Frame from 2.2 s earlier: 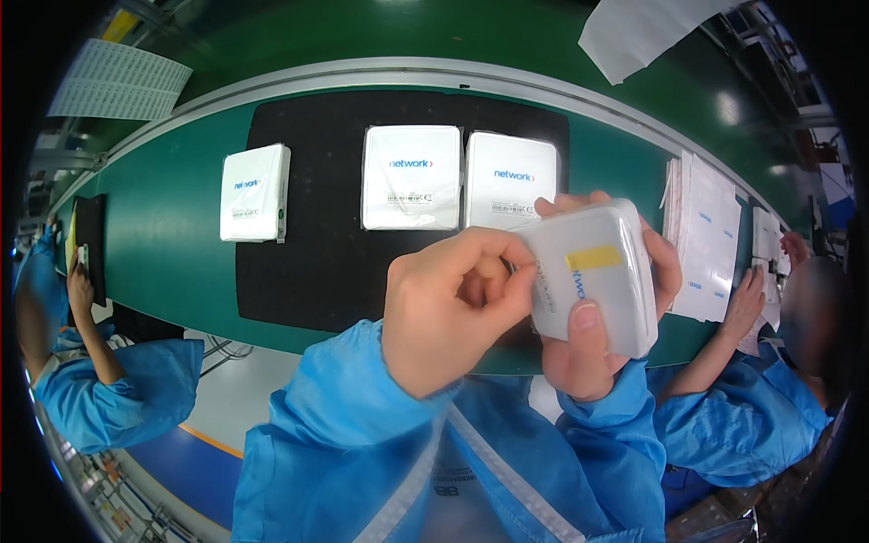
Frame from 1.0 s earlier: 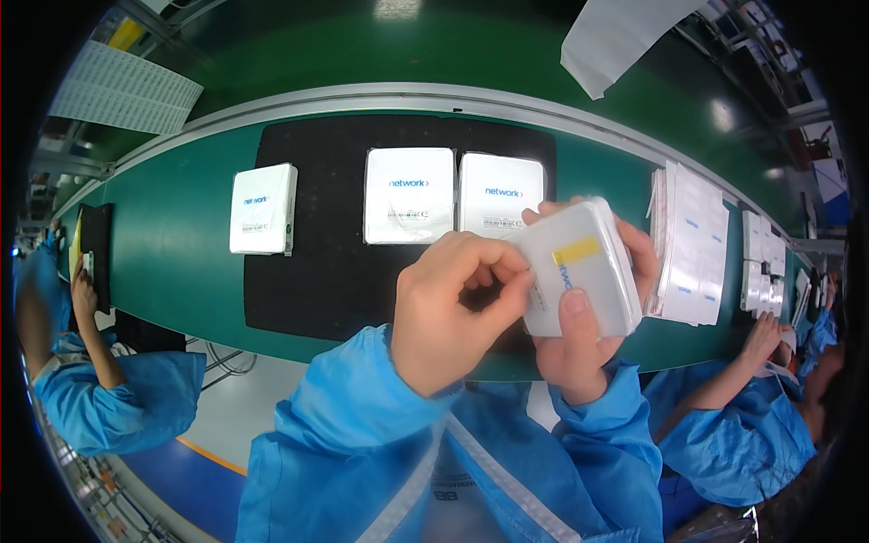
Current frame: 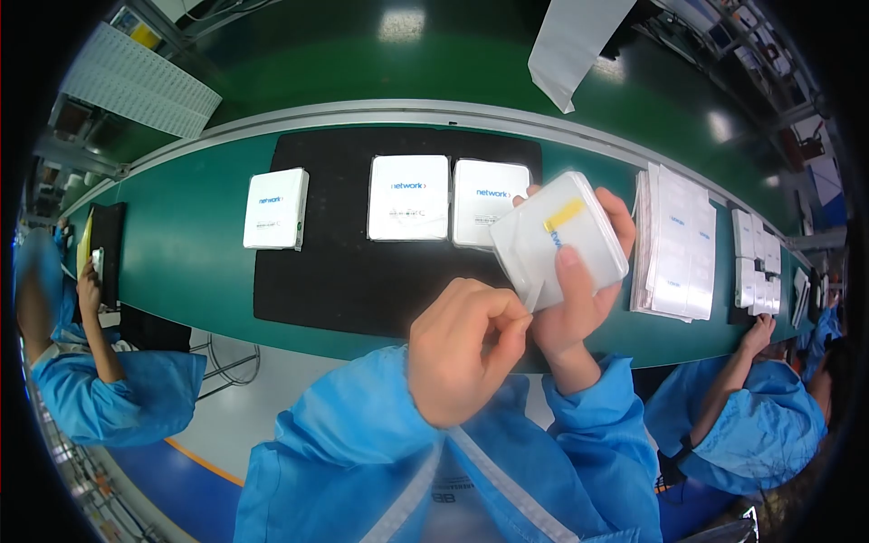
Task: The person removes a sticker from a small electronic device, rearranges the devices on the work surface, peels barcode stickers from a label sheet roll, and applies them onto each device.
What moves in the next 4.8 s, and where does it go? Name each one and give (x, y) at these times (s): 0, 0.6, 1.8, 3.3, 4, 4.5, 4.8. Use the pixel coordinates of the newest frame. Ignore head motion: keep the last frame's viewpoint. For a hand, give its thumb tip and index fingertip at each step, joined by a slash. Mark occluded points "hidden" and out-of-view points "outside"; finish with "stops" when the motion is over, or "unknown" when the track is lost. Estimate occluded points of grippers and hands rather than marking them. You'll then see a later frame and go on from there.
white network device with yellow tape: (559, 242) (585, 254) hidden (385, 192) stops
small barcode sticker: (534, 296) (237, 259) (229, 82) (372, 138) (372, 257) (404, 264) (385, 241)
black foam mat: (373, 258) (373, 258) (313, 65) (147, 268) stops
left hand: (516, 318)/(509, 314) (238, 287)/(229, 271) (266, 105)/(225, 89) (312, 218)/(341, 166) (343, 239)/(356, 201) (395, 285)/(389, 268) (381, 263)/(375, 259)
right hand: (564, 249)/(599, 185) (594, 241)/(605, 209) (408, 92)/(429, 50) (386, 185)/(380, 145) (398, 195)/(391, 193) (442, 224)/(436, 215) (422, 254)/(418, 257)

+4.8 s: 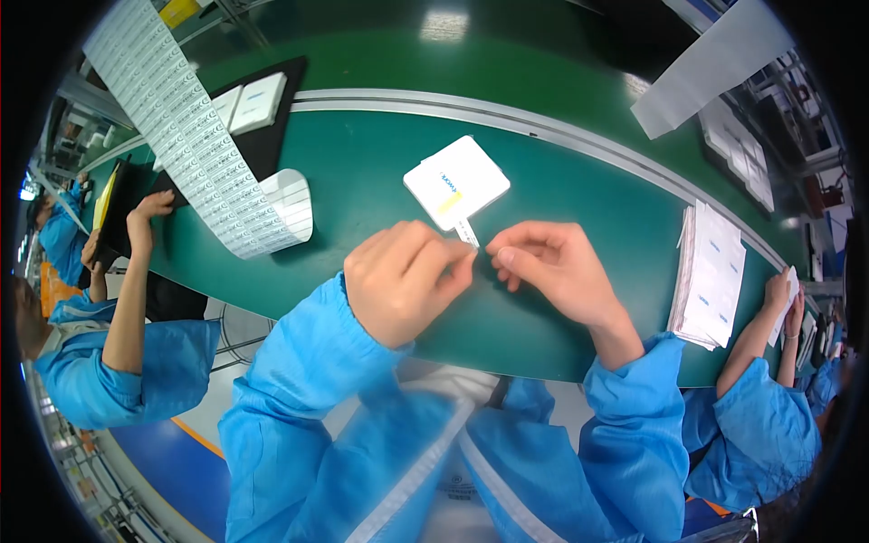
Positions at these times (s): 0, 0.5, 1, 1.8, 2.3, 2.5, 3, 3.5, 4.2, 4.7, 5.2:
white network device with yellow tape: (456, 183) (456, 183) (472, 222) (448, 218) (440, 210) (440, 209) (442, 209) (442, 208) (444, 209) stops
small barcode sticker: (466, 233) (500, 231) (558, 197) (480, 217) (452, 228) (454, 232) (450, 237) (446, 238) (445, 237) (444, 237) (452, 238)
left hand: (457, 255)/(457, 251) (472, 263)/(482, 233) (438, 230)/(497, 188) (427, 279)/(438, 257) (412, 278)/(421, 255) stops
right hand: (500, 251)/(491, 252) (512, 234)/(503, 237) (561, 196)/(557, 205) (485, 212)/(497, 218) (450, 221)/(469, 228) (452, 226)/(471, 229) (450, 229)/(460, 223) (448, 228)/(459, 223) (447, 228)/(460, 224) (447, 228)/(460, 224) (447, 216)/(463, 219)

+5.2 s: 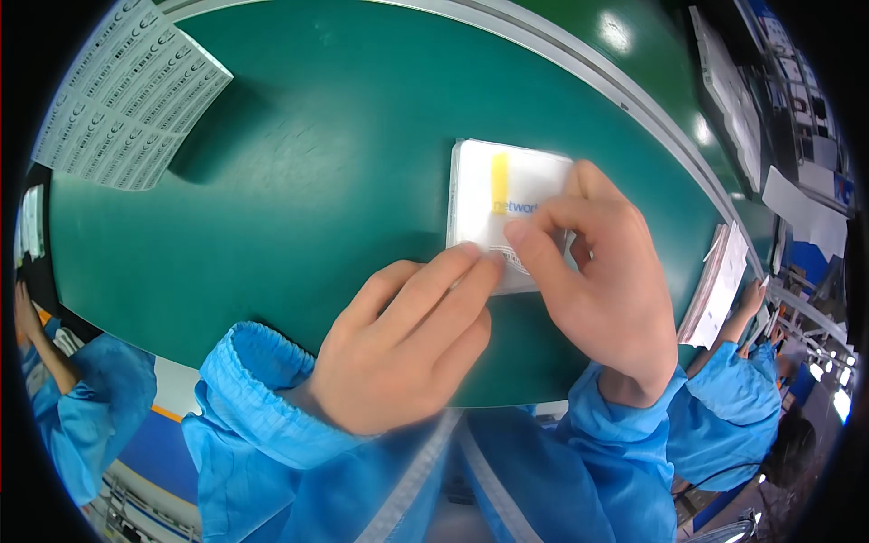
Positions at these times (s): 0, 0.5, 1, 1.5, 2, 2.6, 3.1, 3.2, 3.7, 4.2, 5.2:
left hand: (458, 325)/(461, 312) (459, 314)/(457, 315) (450, 316)/(442, 322) (453, 304)/(444, 316) (441, 313)/(433, 329) (441, 317)/(432, 325) (442, 318)/(433, 326) (444, 316)/(435, 324) (449, 315)/(441, 324) (444, 312)/(436, 327) (446, 319)/(445, 328)
right hand: (516, 236)/(537, 241) (552, 219)/(563, 228) (536, 255)/(548, 255) (542, 257)/(551, 257) (519, 262)/(542, 265) (508, 260)/(534, 262) (508, 259)/(535, 262) (506, 262)/(533, 265) (508, 259)/(534, 266) (506, 258)/(531, 264) (554, 297)/(581, 210)

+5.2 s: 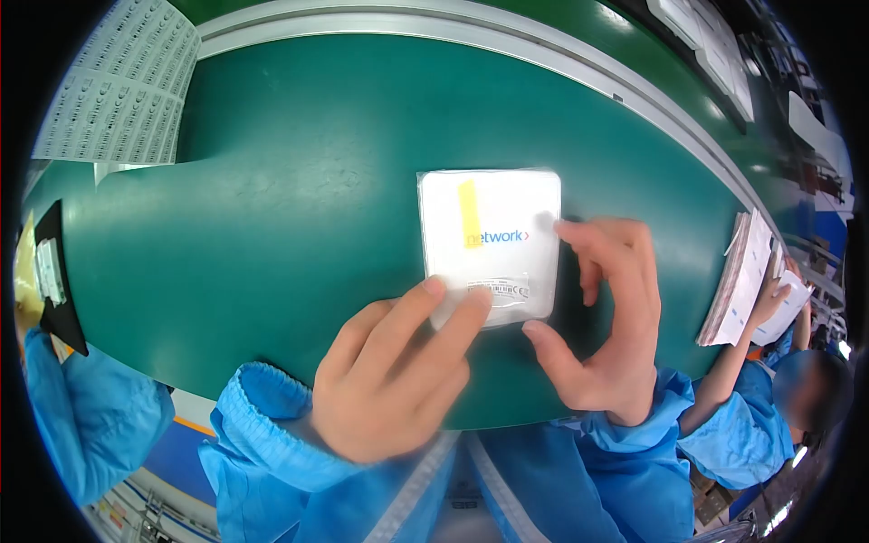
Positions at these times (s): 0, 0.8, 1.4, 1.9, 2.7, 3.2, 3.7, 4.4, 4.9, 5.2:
white network device with yellow tape: (490, 246) (478, 244) (492, 250) (501, 203) (133, 267) (87, 285) stops
black foam mat with eight white devices: hidden hidden outside outside outside outside outside outside (631, 135) (584, 277)
white network device: hidden hidden outside outside outside outside outside hidden (446, 96) (402, 339)
white network device: hidden hidden outside outside outside outside outside outside (584, 168) (529, 331)
left hand: (431, 349)/(427, 360) (445, 352)/(512, 315) (503, 347)/(563, 256) (500, 297)/(585, 139) (135, 347)/(53, 269) (144, 317)/(81, 228) outside outside (387, 239)/(350, 96) (386, 420)/(319, 338)
right hand: (544, 321)/(561, 227) (542, 328)/(562, 250) (556, 326)/(579, 266) (580, 294)/(594, 249) (635, 105)/(639, 68) (738, 81)/(750, 90) (733, 61)/(725, 68) (730, 60)/(728, 76) (731, 248)/(710, 251) (690, 334)/(681, 317)

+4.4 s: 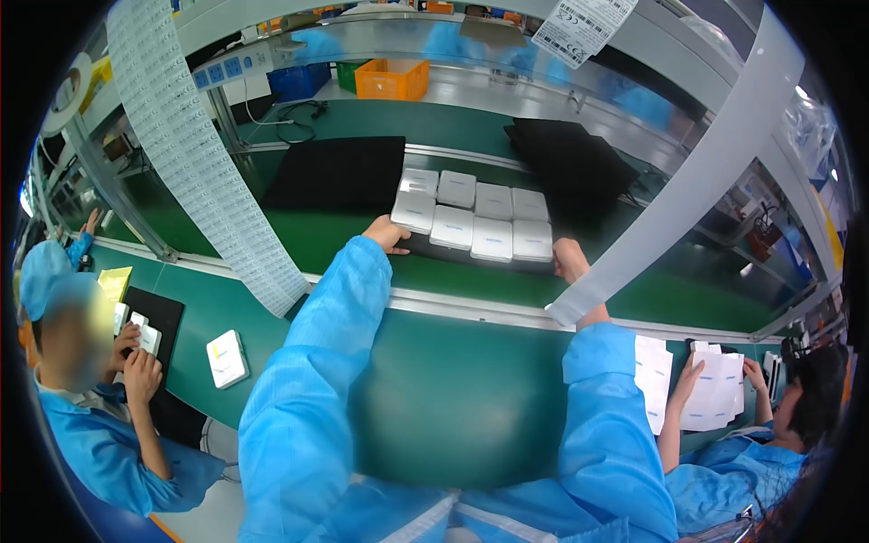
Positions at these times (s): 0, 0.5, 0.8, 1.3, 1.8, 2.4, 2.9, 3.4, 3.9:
black foam mat with eight white devices: (474, 221) (467, 330) (458, 390) (439, 389) stops
long barcode label strip: (197, 170) (197, 170) (197, 170) (243, 227) (332, 419) (263, 346) (283, 322) (277, 242) (305, 297)
white network device: (413, 212) (389, 330) (379, 400) (364, 421) stops
white network device: (452, 228) (440, 347) (433, 413) (422, 426) stops
left hand: (405, 228)/(408, 221) (378, 370)/(370, 328) (369, 446)/(350, 401) (277, 294)/(250, 270) (314, 367)/(277, 300) (352, 408)/(343, 359) (354, 393)/(346, 365) (351, 392)/(341, 354) (341, 384)/(341, 373)
right hand: (560, 252)/(560, 264) (567, 362)/(556, 370) (566, 423)/(564, 419) (568, 424)/(573, 397) (362, 448)/(349, 395) (378, 389)/(382, 332) (373, 381)/(378, 332) (363, 373)/(363, 337) (371, 379)/(363, 354)

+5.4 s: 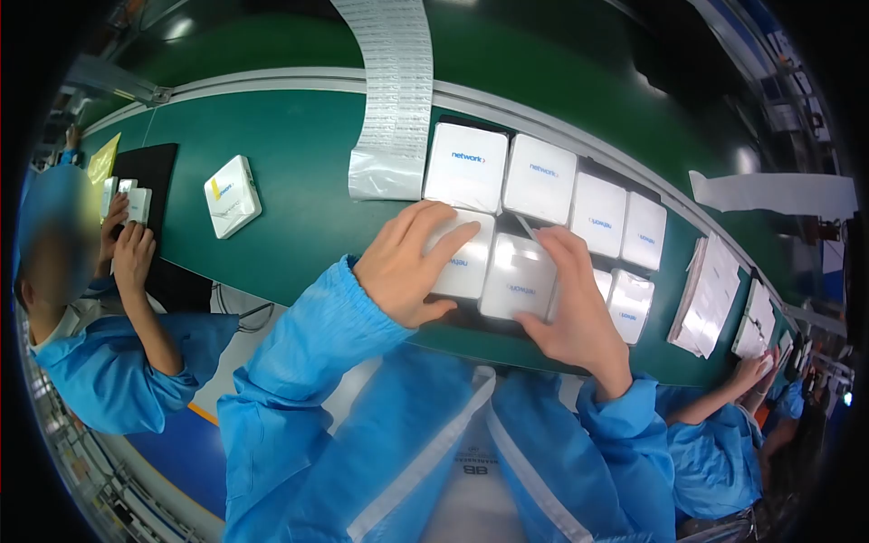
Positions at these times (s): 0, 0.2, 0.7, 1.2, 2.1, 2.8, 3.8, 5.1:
white network device: (456, 254) (448, 257) (434, 259) (391, 258) (440, 261) (437, 251) stops
white network device: (519, 278) (522, 281) (508, 277) (497, 286) (517, 270) (517, 250) stops
small barcode sticker: (525, 227) (519, 230) (511, 222) (456, 245) (530, 216) (455, 278) (447, 279) (455, 281)
left hand: (441, 299)/(476, 227) (447, 293)/(449, 209) (413, 292)/(433, 206) (409, 280)/(352, 233) (429, 300)/(420, 221) (431, 295)/(431, 217) (433, 291)/(430, 220) (431, 302)/(428, 223)
right hand: (526, 314)/(535, 235) (526, 322)/(529, 241) (500, 308)/(518, 231) (514, 314)/(478, 249) (524, 310)/(541, 228) (463, 280)/(477, 283) (450, 282)/(463, 285) (458, 286)/(470, 288)

